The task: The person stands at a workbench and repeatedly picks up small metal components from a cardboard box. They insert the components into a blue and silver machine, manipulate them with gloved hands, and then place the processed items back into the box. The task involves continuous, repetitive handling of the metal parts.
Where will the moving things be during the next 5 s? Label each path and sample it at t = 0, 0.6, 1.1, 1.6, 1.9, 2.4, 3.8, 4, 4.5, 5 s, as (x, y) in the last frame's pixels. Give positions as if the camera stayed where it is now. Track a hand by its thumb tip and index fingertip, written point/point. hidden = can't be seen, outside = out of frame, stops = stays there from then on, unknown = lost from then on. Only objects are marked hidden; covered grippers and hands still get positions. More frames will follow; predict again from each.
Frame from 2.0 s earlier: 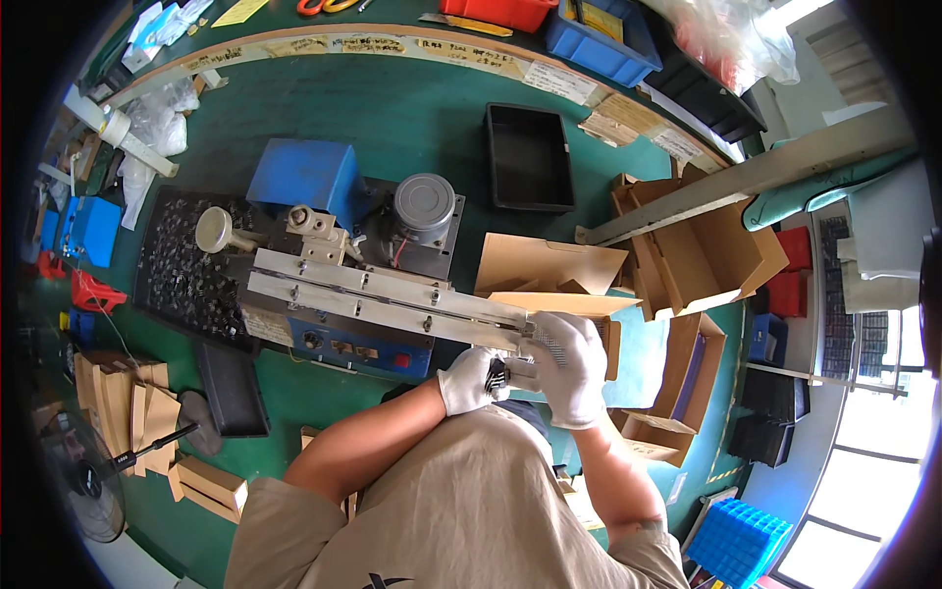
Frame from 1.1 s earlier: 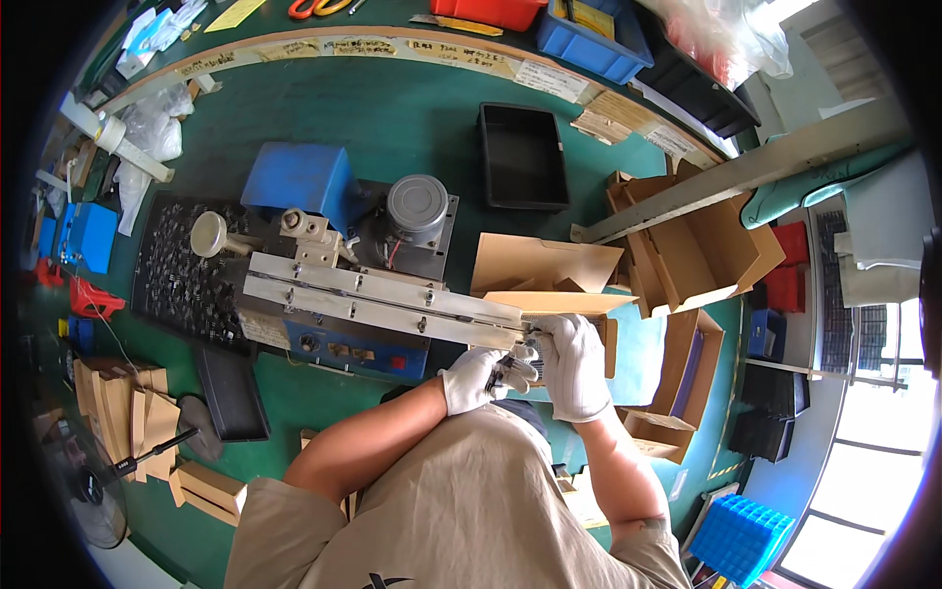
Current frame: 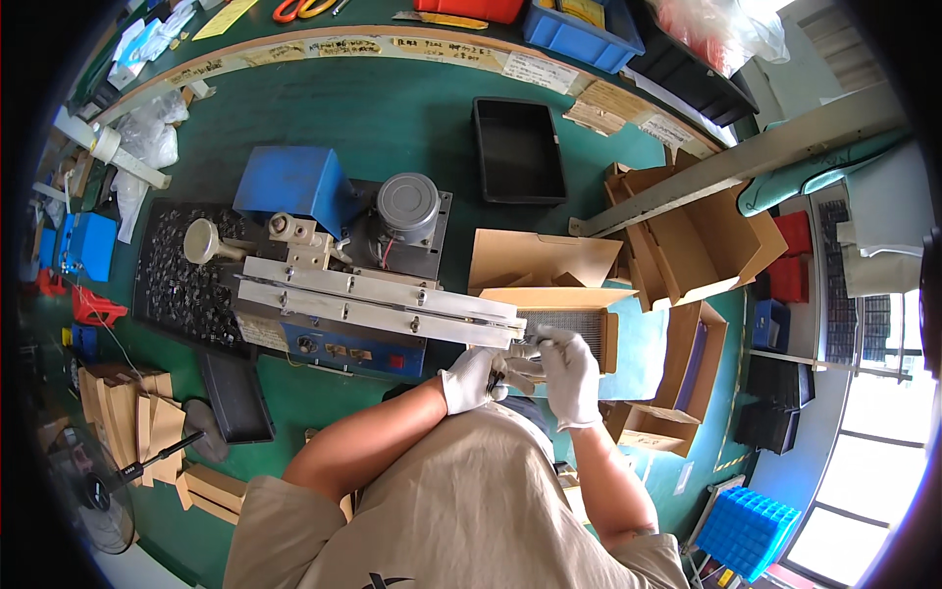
bunch of dark metal component strips: (497, 377) (488, 381) (494, 374) (492, 375) (490, 374) (496, 368) (494, 370) (495, 371) (533, 341) (508, 327)
left hand: (514, 346)/(530, 357) (500, 337)/(524, 349) (512, 357)/(525, 350) (506, 380)/(514, 372) (514, 363)/(524, 341) (509, 332)/(529, 346) (509, 347)/(528, 345) (508, 352)/(524, 332) (500, 329)/(528, 341) (490, 337)/(513, 348)
right hand: (536, 348)/(534, 336) (518, 339)/(525, 310) (517, 378)/(516, 359) (528, 336)/(524, 319) (513, 374)/(517, 349) (552, 340)/(554, 331) (519, 338)/(521, 324) (515, 369)/(510, 350) (538, 345)/(540, 331) (513, 339)/(516, 325)

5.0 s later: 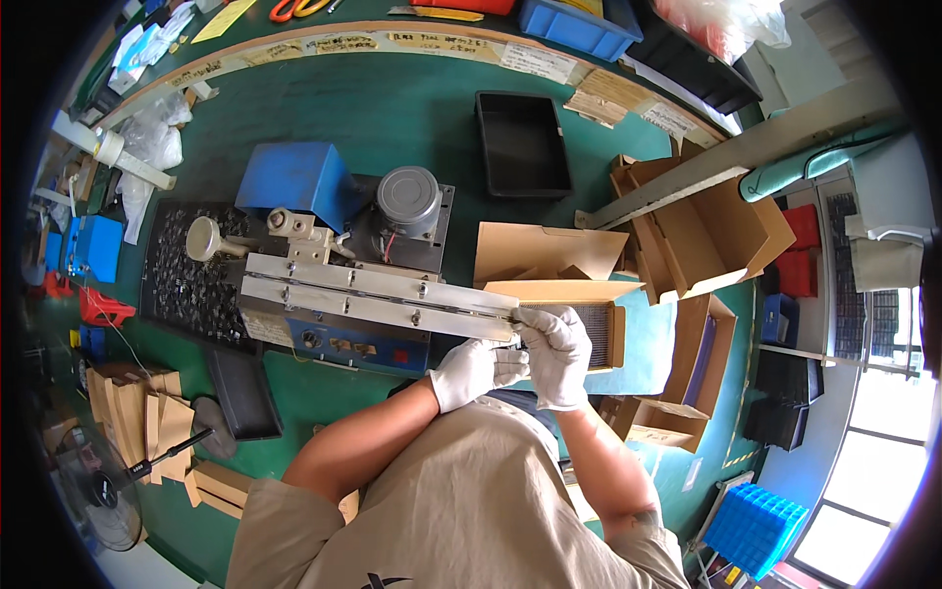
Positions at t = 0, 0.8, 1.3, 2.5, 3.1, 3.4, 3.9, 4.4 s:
bunch of dark metal component strips: hidden hidden hidden (493, 323) (487, 325) (519, 323) (517, 330) (532, 338)
left hand: (495, 330)/(518, 341) (475, 358)/(477, 359) (478, 367)/(477, 372) (473, 373)/(466, 374) (471, 361)/(474, 368) (482, 330)/(507, 342) (506, 312)/(520, 315) (522, 318)/(536, 317)
right hand: (517, 332)/(519, 318) (501, 355)/(490, 340) (485, 362)/(484, 323) (486, 347)/(486, 342) (490, 343)/(491, 337) (512, 328)/(519, 309) (528, 339)/(534, 320) (556, 326)/(551, 306)

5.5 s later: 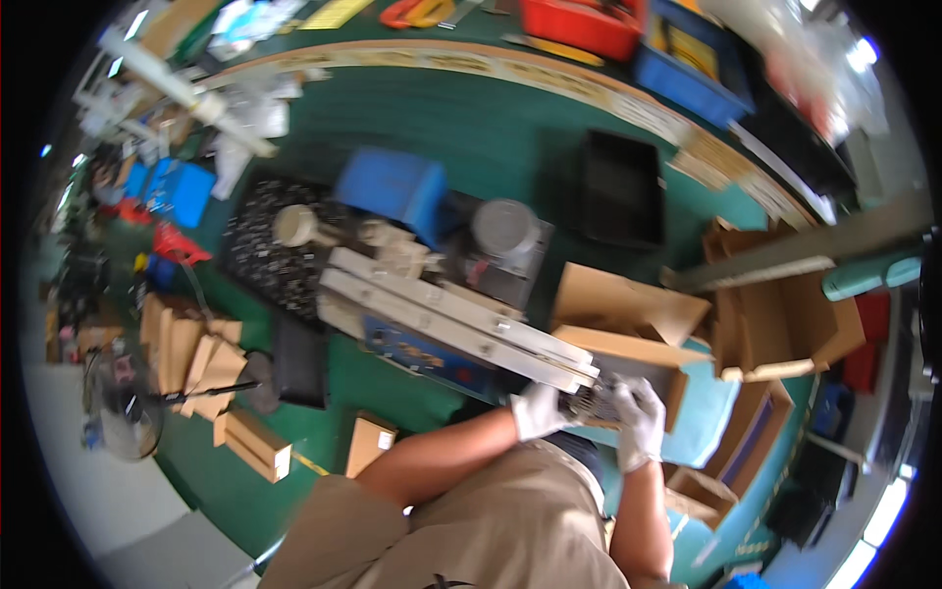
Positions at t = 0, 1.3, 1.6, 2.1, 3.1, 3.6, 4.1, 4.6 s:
left hand: (573, 363)/(590, 370) (579, 379)/(590, 385) (577, 378)/(588, 383) (580, 381)/(589, 387) (577, 372)/(589, 377) (578, 373)/(594, 381) (587, 379)/(598, 397) (584, 378)/(594, 397)
right hand: (623, 385)/(615, 386) (612, 385)/(598, 365) (593, 386)/(600, 359) (583, 409)/(589, 403) (602, 379)/(602, 368) (581, 403)/(588, 385) (602, 397)/(605, 384) (612, 384)/(615, 373)

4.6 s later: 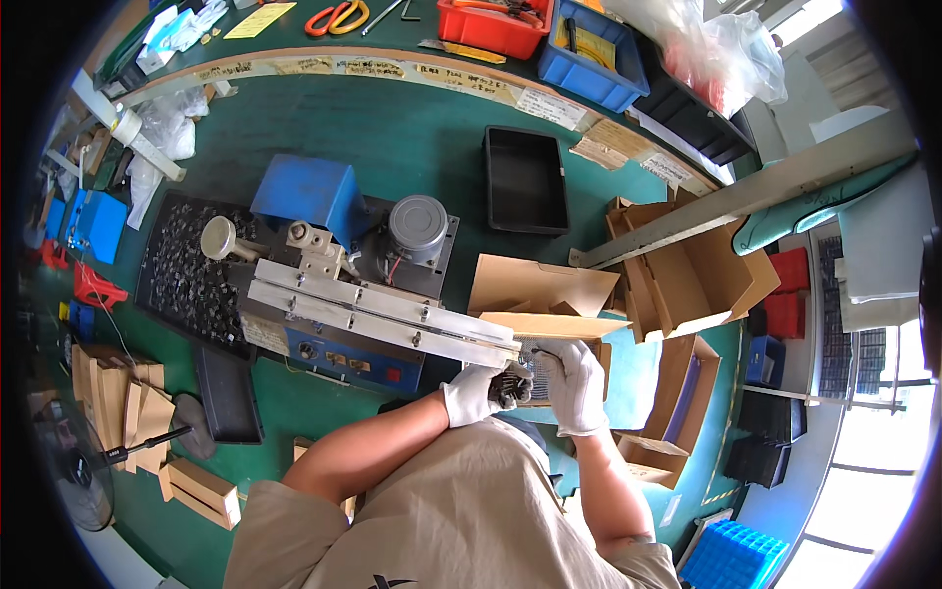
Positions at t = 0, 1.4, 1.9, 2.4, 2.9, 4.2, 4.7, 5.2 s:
bunch of dark metal component strips: (509, 387) (506, 393) (508, 393) (506, 396) (500, 396) hidden (472, 403) (470, 400)
left hand: (510, 359)/(524, 376) (512, 356)/(529, 364) (513, 362)/(536, 365) (514, 364)/(526, 377) (503, 365)/(521, 378) (482, 386)/(494, 389) (480, 367)/(494, 384) (476, 363)/(487, 385)
right hand: (540, 358)/(540, 347) (520, 370)/(530, 360) (527, 366)/(534, 375) (563, 344)/(564, 334) (540, 356)/(532, 336) (316, 299)/(308, 282) (498, 342)/(494, 340) (532, 358)/(533, 345)

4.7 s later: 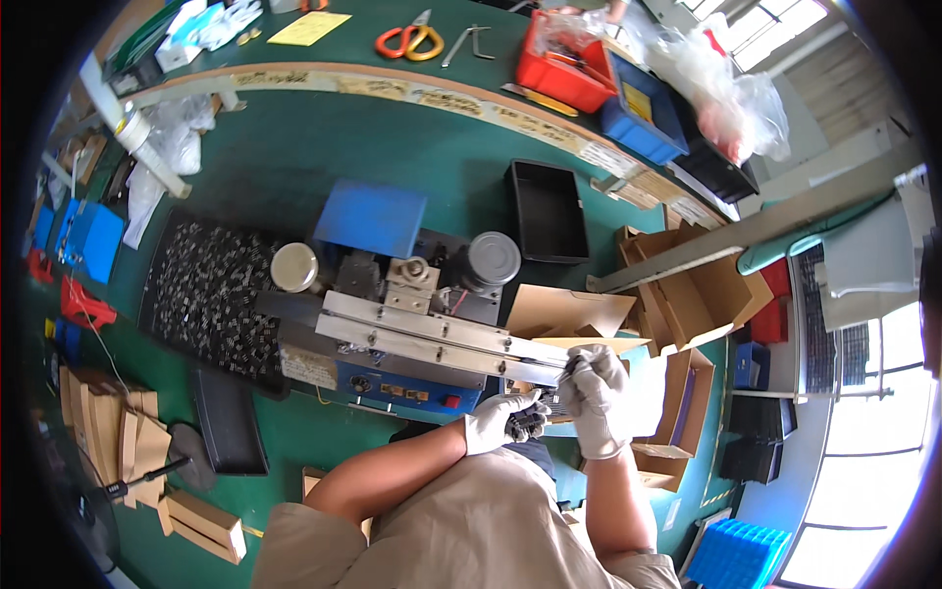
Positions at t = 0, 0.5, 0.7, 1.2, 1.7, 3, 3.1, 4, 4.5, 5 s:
bunch of dark metal component strips: (525, 423) (523, 420) (520, 421) (529, 421) (533, 421) (528, 416) (530, 414) (543, 411) (539, 411) (547, 418)
left hand: (532, 389)/(544, 404) (528, 385)/(538, 405) (526, 387)/(534, 403) (534, 384)/(546, 398) (537, 384)/(550, 402) (528, 382)/(542, 397) (529, 383)/(543, 397) (543, 380)/(558, 394) (534, 379)/(554, 390) (549, 411)/(555, 395)
right hand: (575, 365)/(570, 363) (583, 377)/(584, 365) (577, 375)/(579, 363) (549, 405)/(552, 395) (598, 380)/(595, 381) (575, 380)/(577, 354) (575, 387)/(581, 366) (597, 383)/(597, 372) (576, 381)/(586, 361) (558, 404)/(561, 393)

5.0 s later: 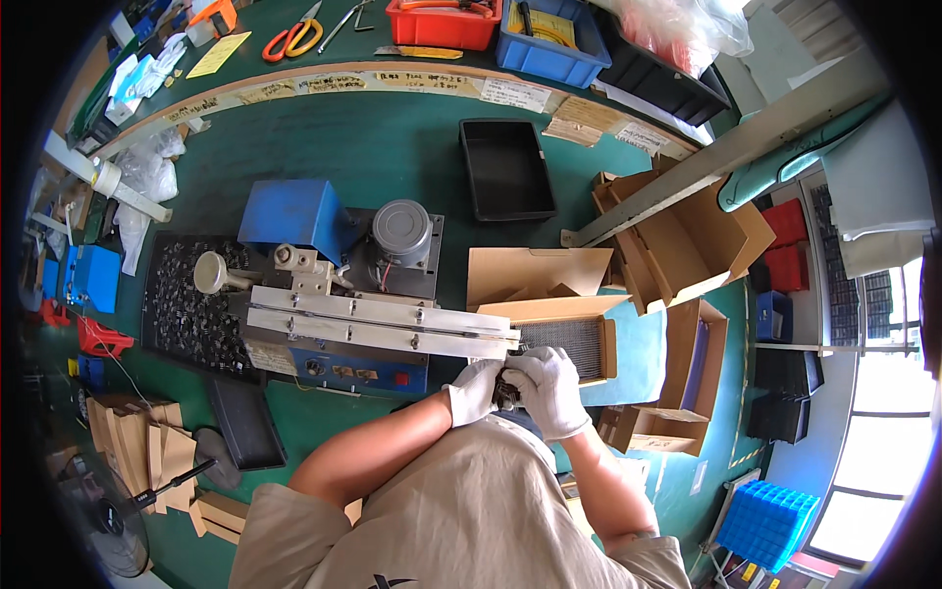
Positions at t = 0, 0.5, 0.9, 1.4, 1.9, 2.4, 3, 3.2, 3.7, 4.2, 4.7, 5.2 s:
left hand: (513, 383)/(521, 365) (522, 360)/(529, 377) (512, 345)/(523, 371) (498, 337)/(510, 343) (505, 343)/(520, 354) (502, 337)/(517, 351) (508, 342)/(526, 359) (510, 347)/(529, 366) (508, 353)/(526, 368) (507, 348)/(527, 363) (508, 343)/(526, 364) (502, 339)/(527, 358)
right hand: (509, 377)/(513, 364) (508, 369)/(518, 366) (527, 353)/(531, 345) (532, 346)/(517, 321) (509, 378)/(513, 364) (519, 351)/(522, 335) (513, 380)/(516, 367) (524, 373)/(526, 368) (519, 344)/(526, 337) (507, 377)/(511, 364) (524, 351)/(525, 335) (509, 385)/(510, 360)

